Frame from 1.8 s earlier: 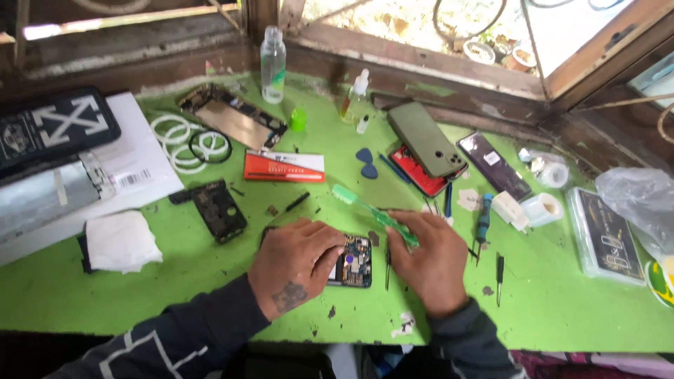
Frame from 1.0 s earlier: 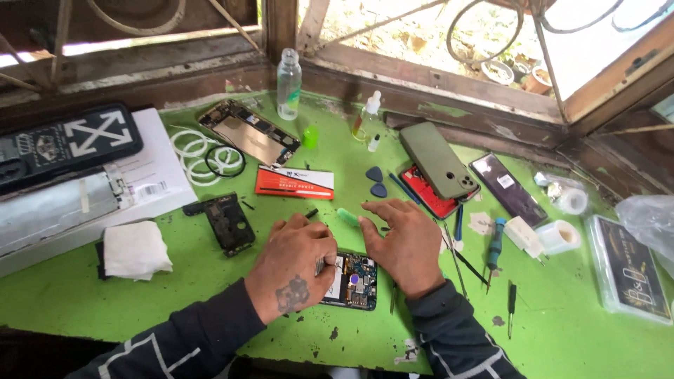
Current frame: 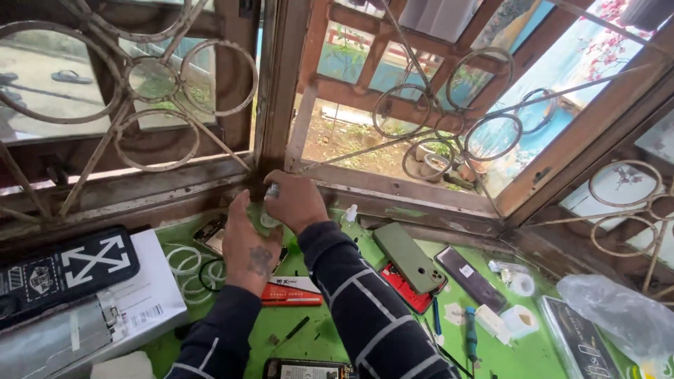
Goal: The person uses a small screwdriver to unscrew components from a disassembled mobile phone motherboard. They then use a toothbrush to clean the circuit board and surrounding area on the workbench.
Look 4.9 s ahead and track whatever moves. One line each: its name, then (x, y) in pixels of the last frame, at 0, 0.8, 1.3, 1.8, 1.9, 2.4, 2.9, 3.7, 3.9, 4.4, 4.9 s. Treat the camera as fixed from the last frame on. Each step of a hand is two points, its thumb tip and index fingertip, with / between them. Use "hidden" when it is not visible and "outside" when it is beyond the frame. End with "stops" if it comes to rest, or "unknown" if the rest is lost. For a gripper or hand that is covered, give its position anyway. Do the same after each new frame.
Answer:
green toothbrush: hidden (364, 333) (354, 310) (351, 314) (353, 316) (364, 347) (364, 355) (397, 351) (395, 342) (395, 345) outside
clear plastic bottle with green label: (271, 206) (306, 290) (301, 289) (300, 289) (305, 288) (315, 295) (312, 297) (283, 202) (278, 206) (278, 207) (288, 230)
left hand: (279, 220)/(245, 191) (320, 286)/(309, 281) (324, 279)/(311, 285) (318, 280)/(307, 280) (321, 282)/(310, 284) (333, 290)/(319, 291) (333, 294)/(320, 296) (294, 182)/(289, 177) (292, 189)/(284, 180) (295, 201)/(281, 181) outside/(367, 362)
right hand: (269, 198)/(263, 185) (352, 340)/(355, 330) (345, 308)/(341, 297) (351, 321)/(340, 291) (354, 324)/(342, 295) (357, 337)/(342, 310) (356, 340)/(339, 314) (394, 348)/(378, 311) (396, 343)/(382, 308) (396, 346)/(383, 311) outside/(400, 377)

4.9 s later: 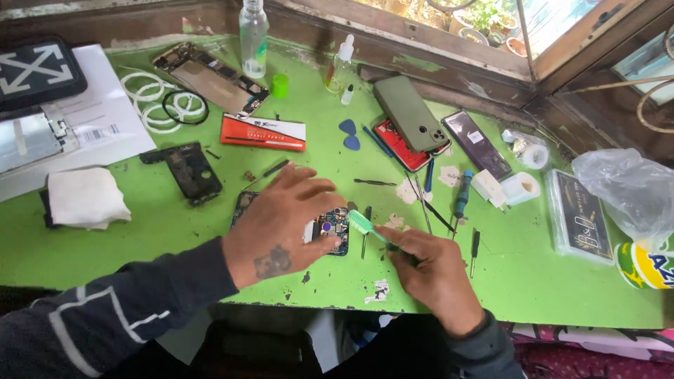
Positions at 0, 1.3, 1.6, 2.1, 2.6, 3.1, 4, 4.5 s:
left hand: (341, 240)/(342, 210) (330, 245)/(331, 219) (331, 240)/(328, 218) (331, 241)/(327, 216) (328, 229)/(325, 217) (323, 222)/(326, 220) (315, 222)/(329, 219) (316, 220)/(328, 218)
right hand: (388, 256)/(377, 229) (387, 245)/(374, 232) (395, 247)/(368, 236) (396, 245)/(371, 235) (397, 244)/(370, 234) (397, 243)/(374, 233) (394, 246)/(373, 239) (391, 245)/(368, 235)

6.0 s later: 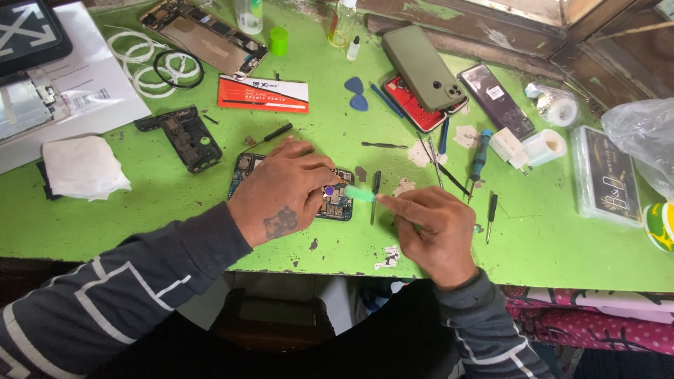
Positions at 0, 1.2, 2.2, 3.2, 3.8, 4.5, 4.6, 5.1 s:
green toothbrush: (396, 205) (399, 205) (413, 174) (362, 120) (363, 126) stops
left hand: (320, 184)/(333, 183) (312, 171)/(342, 173) (304, 165)/(310, 154) (309, 178)/(311, 170) (302, 181)/(304, 176) (329, 170)/(334, 168) (336, 170)/(341, 167) (358, 190)/(386, 131)
right hand: (405, 207)/(383, 203) (406, 212)/(382, 201) (424, 183)/(411, 174) (365, 127)/(363, 104) (381, 116)/(385, 92) (386, 127)/(381, 114) (378, 150)/(371, 138) (370, 189)/(360, 191)

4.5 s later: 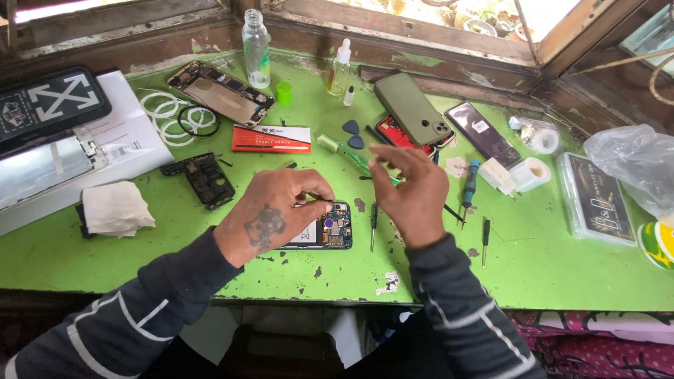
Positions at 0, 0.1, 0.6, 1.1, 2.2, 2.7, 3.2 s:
left hand: (328, 202)/(333, 200) (334, 202)/(339, 199) (355, 219)/(377, 167) (351, 221)/(377, 166) (346, 221)/(369, 175) (331, 227)/(341, 211) (332, 230)/(334, 221)
right hand: (378, 162)/(372, 151) (371, 183)/(364, 173) (365, 218)/(357, 220) (368, 226)/(361, 228) (363, 227)/(358, 227) (359, 221)/(356, 224) (357, 223)/(356, 227)

